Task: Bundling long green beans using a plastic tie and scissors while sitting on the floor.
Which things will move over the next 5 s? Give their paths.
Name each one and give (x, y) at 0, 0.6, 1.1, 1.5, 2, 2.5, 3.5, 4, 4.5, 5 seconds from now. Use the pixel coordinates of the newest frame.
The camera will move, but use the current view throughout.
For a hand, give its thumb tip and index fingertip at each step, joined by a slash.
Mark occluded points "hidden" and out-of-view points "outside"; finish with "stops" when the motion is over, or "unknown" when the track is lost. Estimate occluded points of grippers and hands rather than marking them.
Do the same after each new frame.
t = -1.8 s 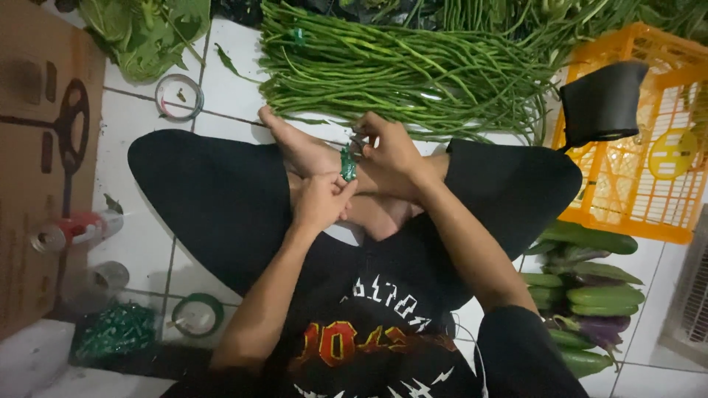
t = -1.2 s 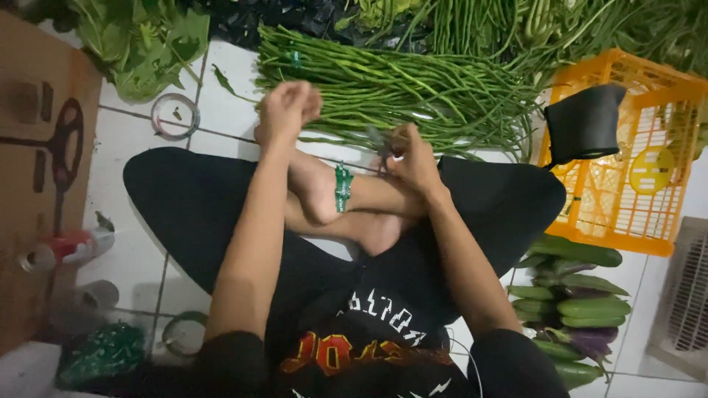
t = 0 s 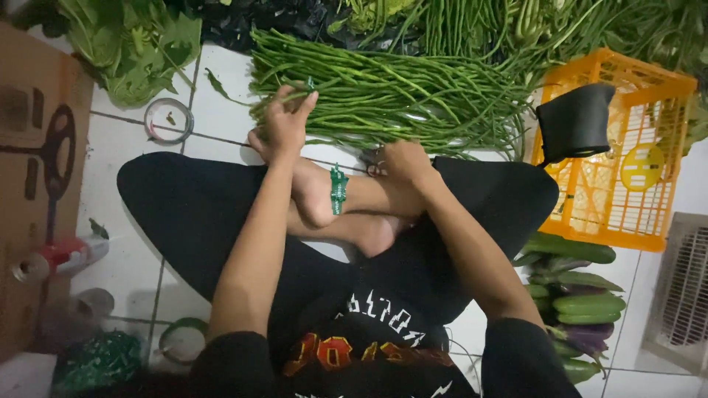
green plastic tie strip: (310, 84) (319, 98) (318, 109) hidden hidden hidden hidden hidden hidden hidden
left hand: (317, 93)/(306, 88) (324, 104)/(316, 93) (324, 116)/(320, 97) (337, 123)/(345, 109) (346, 125)/(346, 118) (349, 135)/(348, 129) (348, 135)/(348, 129) (346, 131)/(346, 131) (347, 128)/(347, 130) (347, 127)/(344, 110)
right hand: (380, 169)/(394, 165) (346, 116)/(348, 100) (335, 103)/(338, 102) (354, 123)/(361, 120) (362, 124)/(371, 115) (372, 129)/(379, 119) (369, 130)/(369, 124) (362, 129)/(364, 126) stops

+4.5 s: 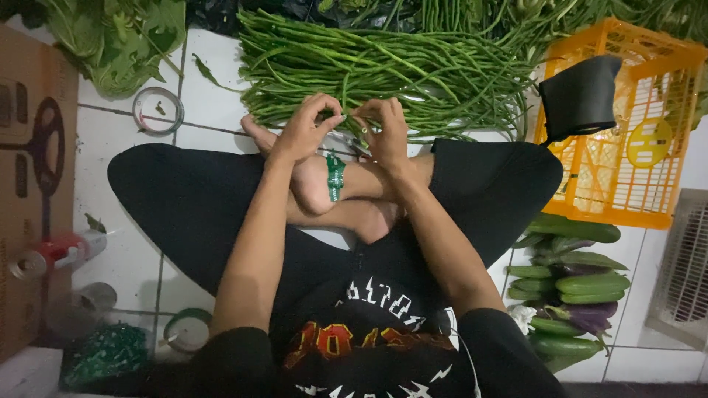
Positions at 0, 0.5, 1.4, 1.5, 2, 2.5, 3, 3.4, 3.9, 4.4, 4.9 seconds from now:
single long green bean: (344, 104) (343, 101) (344, 102) (343, 102) (341, 101) (330, 96) (330, 100) (317, 97) (310, 108) stops
left hand: (340, 114)/(340, 116) (340, 113)/(337, 95) (341, 115)/(335, 100) (341, 117)/(336, 101) (336, 113)/(325, 110) (319, 101)/(300, 91) (327, 131)/(339, 105) (310, 111)/(309, 109) (350, 156)/(344, 113) (340, 165)/(337, 163) (342, 185)/(340, 181)
right hand: (356, 116)/(363, 109) (356, 114)/(359, 112) (351, 113)/(354, 114) (350, 114)/(354, 114) (352, 115)/(360, 110) (352, 114)/(362, 104) (347, 114)/(353, 107) (349, 114)/(357, 110) (350, 141)/(355, 125) (357, 153)/(357, 140) (345, 160)/(335, 144)

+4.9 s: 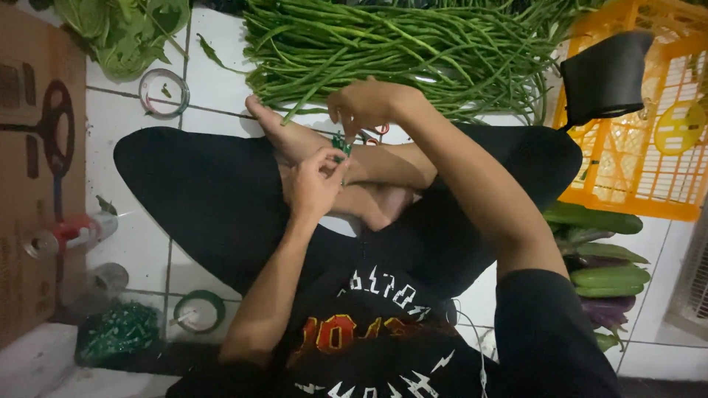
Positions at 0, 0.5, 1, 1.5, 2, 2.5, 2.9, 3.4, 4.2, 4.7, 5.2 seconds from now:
green plastic tie strip: (341, 146) (340, 153) (343, 146) (327, 116) (310, 85) (292, 51) (294, 59) stops
left hand: (346, 165)/(344, 161) (349, 176)/(345, 170) (340, 137)/(344, 130) (313, 87)/(310, 83) (291, 66)/(289, 56) (283, 58)/(282, 45) (290, 70)/(290, 69) (289, 67)/(291, 66) (295, 71)/(295, 67) (294, 71)/(294, 64) (287, 63)/(285, 53)
right hand: (351, 139)/(340, 123) (339, 145)/(330, 133) (321, 43)/outside (309, 50)/(307, 41) (302, 53)/(300, 28) (302, 64)/(306, 48) (313, 59)/(318, 55) (307, 64)/(305, 45) (305, 61)/(299, 53) (312, 60)/(295, 46) (310, 59)/(300, 47)

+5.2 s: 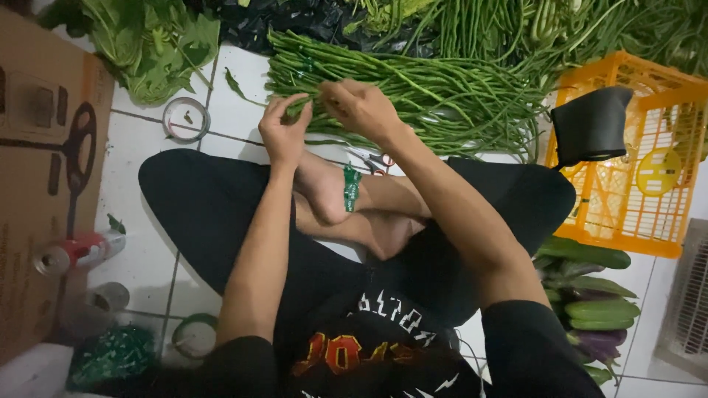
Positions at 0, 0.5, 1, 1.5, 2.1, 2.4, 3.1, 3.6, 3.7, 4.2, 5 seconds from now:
green plastic tie strip: (314, 99) (310, 105) hidden hidden hidden hidden hidden hidden hidden hidden (296, 89)
left hand: (305, 102)/(304, 93) (302, 96)/(296, 94) (290, 91)/(256, 75) (346, 149)/(342, 147) (349, 190)/(339, 186) (349, 196)/(336, 195) (347, 175)/(340, 175) (311, 97)/(306, 89) (312, 98)/(306, 92) (276, 91)/(276, 85) (295, 118)/(280, 98)
right hand: (328, 99)/(321, 90) (327, 129)/(316, 106) (348, 136)/(335, 103) (369, 135)/(358, 101) (356, 165)/(352, 150) (353, 175)/(340, 156) (321, 110)/(315, 76) (325, 90)/(327, 93) (325, 83)/(325, 83) (320, 79)/(316, 74) (313, 112)/(325, 108)

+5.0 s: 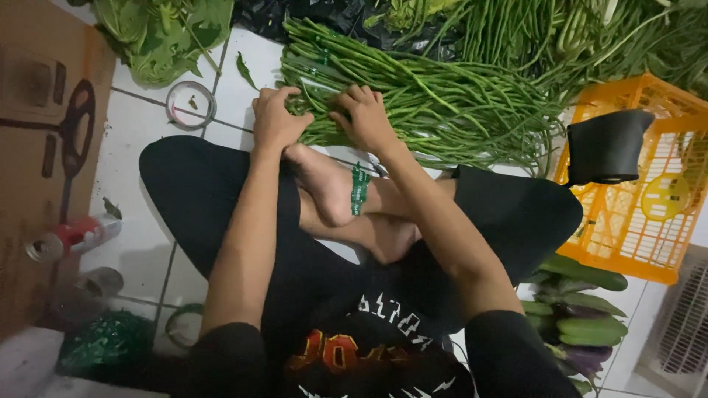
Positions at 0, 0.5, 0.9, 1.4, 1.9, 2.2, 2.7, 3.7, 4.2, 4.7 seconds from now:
green plastic tie strip: hidden hidden hidden hidden hidden hidden (342, 108) (340, 106) (328, 110) (328, 113)
left hand: (307, 117)/(294, 95) (299, 118)/(305, 88) (297, 105)/(305, 104) (309, 96)/(297, 109) (315, 109)/(309, 121) (313, 109)/(312, 107) (333, 121)/(337, 109) (332, 122)/(338, 105) (314, 100)/(315, 108) (318, 101)/(317, 106)
right hand: (327, 113)/(339, 109) (322, 142)/(332, 116) (324, 128)/(328, 107) (322, 135)/(324, 112) (331, 95)/(332, 95) (328, 102)/(325, 85) (345, 113)/(352, 105) (341, 125)/(347, 99) (338, 122)/(342, 98) (337, 123)/(339, 106)

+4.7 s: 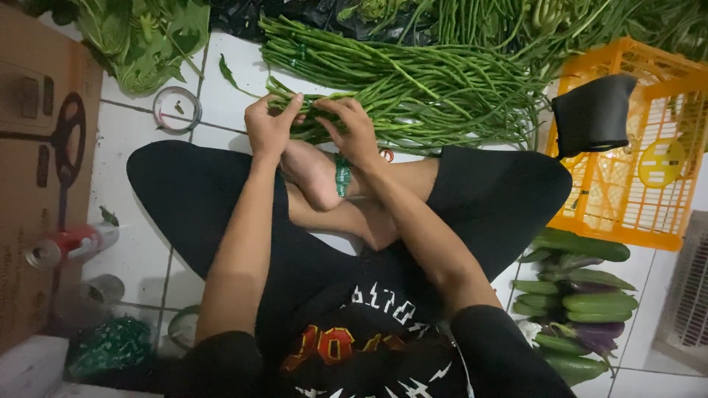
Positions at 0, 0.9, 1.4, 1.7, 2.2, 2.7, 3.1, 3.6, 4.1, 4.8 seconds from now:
left hand: (298, 96)/(297, 102) (299, 95)/(297, 106) (295, 94)/(294, 109) (297, 96)/(295, 103) (308, 108)/(305, 101) (303, 103)/(300, 114) (302, 101)/(301, 114) (296, 102)/(295, 110) (318, 101)/(304, 105) (320, 89)/(304, 112)
right hand: (320, 118)/(318, 99) (319, 105)/(317, 102) (319, 119)/(316, 109) (311, 122)/(308, 99) (324, 114)/(326, 98) (317, 123)/(322, 118) (315, 122)/(320, 121) (312, 134)/(315, 125) (321, 129)/(332, 125) (313, 127)/(322, 118)

